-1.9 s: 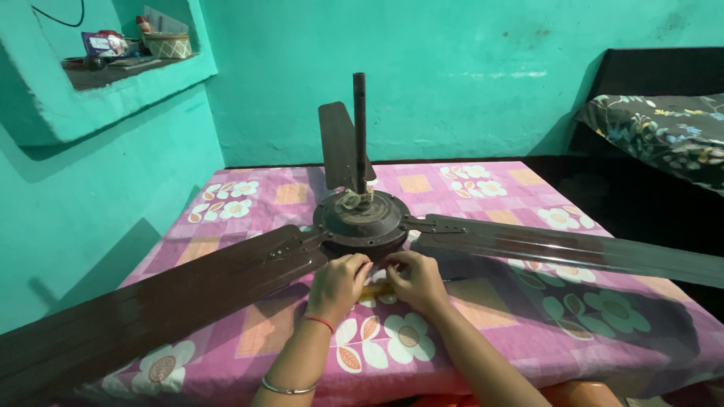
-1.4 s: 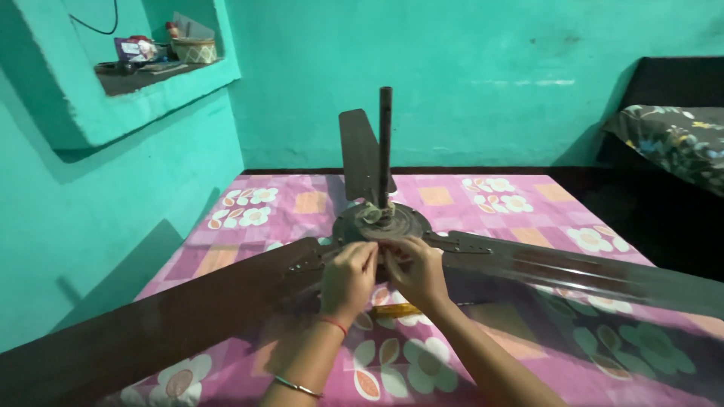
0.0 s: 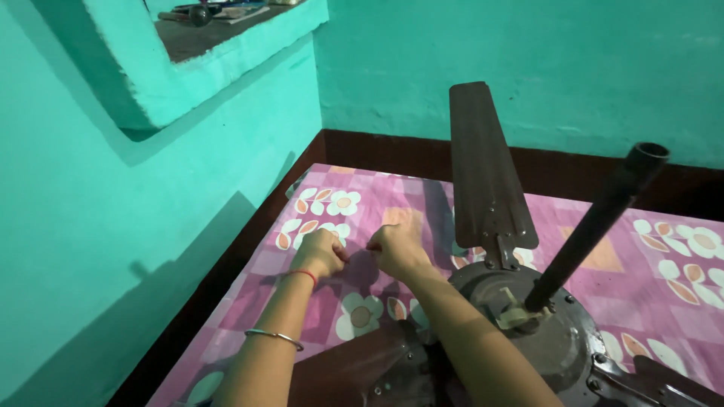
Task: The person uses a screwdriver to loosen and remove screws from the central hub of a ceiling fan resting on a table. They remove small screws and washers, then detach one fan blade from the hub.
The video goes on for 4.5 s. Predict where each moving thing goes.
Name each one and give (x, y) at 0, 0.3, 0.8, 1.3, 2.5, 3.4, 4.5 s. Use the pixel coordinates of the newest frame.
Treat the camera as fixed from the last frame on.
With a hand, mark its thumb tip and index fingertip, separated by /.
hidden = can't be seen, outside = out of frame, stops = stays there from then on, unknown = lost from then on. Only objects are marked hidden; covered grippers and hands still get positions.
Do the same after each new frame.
yellow-handled screwdriver: outside outside outside outside outside (655, 388) (711, 353)
left hand: (342, 266)/(346, 258) (347, 257)/(356, 253) (375, 255)/(372, 231) (445, 279)/(434, 232) outside (662, 339)/(648, 276) (699, 331)/outside
right hand: (377, 251)/(369, 246) (376, 262)/(366, 256) (389, 252)/(381, 235) (477, 333)/(463, 293) (582, 405)/(598, 367) outside/(608, 366) (612, 405)/(606, 362)

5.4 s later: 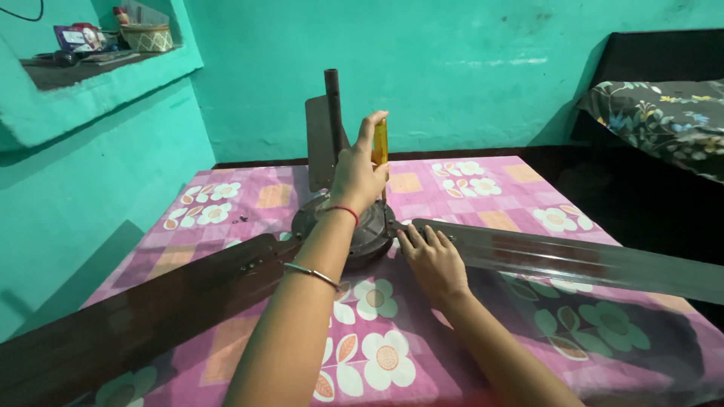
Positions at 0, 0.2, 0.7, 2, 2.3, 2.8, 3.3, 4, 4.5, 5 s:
yellow-handled screwdriver: (382, 162) (389, 165) (392, 166) (396, 170) (393, 174) (391, 167) (400, 165) stops
left hand: (390, 164)/(383, 113) (400, 165)/(393, 113) (403, 164)/(400, 115) (355, 248)/(340, 226) (361, 263)/(343, 231) stops
right hand: (417, 254)/(403, 228) (417, 253)/(403, 228) (417, 254)/(403, 228) (386, 146)/(396, 119) (381, 146)/(395, 122) (382, 147)/(390, 117) (396, 150)/(406, 114) (394, 152)/(399, 109) (389, 152)/(394, 109) (394, 153)/(401, 107)

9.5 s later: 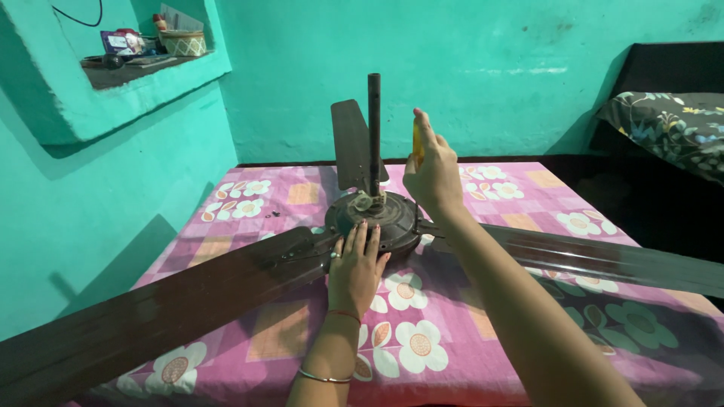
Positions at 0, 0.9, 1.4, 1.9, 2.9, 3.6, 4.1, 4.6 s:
left hand: (389, 255)/(376, 225) (388, 255)/(376, 225) (388, 256)/(375, 225) (387, 255)/(375, 224) (388, 254)/(375, 225) (396, 237)/(375, 190) (396, 239)/(359, 192) (396, 239)/(358, 194)

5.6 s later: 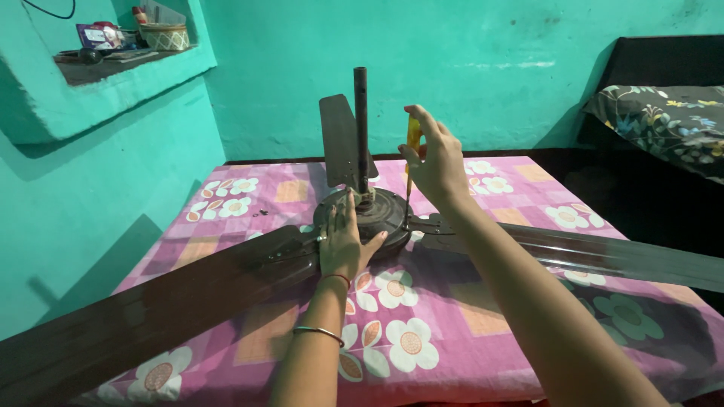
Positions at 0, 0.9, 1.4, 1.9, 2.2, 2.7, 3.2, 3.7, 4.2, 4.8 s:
right hand: (403, 149)/(411, 106) (400, 151)/(412, 105) (409, 151)/(420, 103) (411, 151)/(419, 96) (411, 153)/(426, 98) (405, 154)/(423, 99) (407, 151)/(427, 98) (418, 153)/(438, 95) (407, 156)/(422, 97) (417, 155)/(441, 98)

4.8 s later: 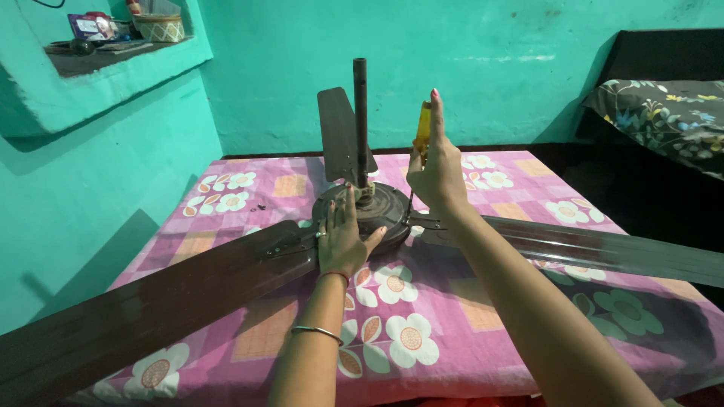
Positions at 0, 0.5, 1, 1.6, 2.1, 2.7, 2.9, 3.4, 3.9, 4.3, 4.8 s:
yellow-handled screwdriver: (420, 153) (417, 152) (420, 152) (418, 154) (438, 143) (415, 221) (413, 221) (393, 220) (299, 196) (270, 186) (272, 194)
left hand: (384, 232)/(347, 186) (383, 230)/(346, 185) (383, 230)/(347, 185) (383, 231)/(346, 185) (384, 231)/(348, 185) (385, 231)/(349, 184) (384, 232)/(349, 185) (351, 222)/(346, 191) (274, 195)/(269, 182) (246, 225)/(229, 201) (241, 253)/(220, 244)
right hand: (417, 149)/(441, 91) (411, 149)/(439, 92) (411, 149)/(444, 93) (410, 153)/(438, 96) (433, 149)/(439, 122) (404, 226)/(404, 216) (402, 226)/(407, 220) (383, 232)/(378, 214) (291, 200)/(289, 190) (261, 187)/(264, 186) (272, 199)/(264, 194)

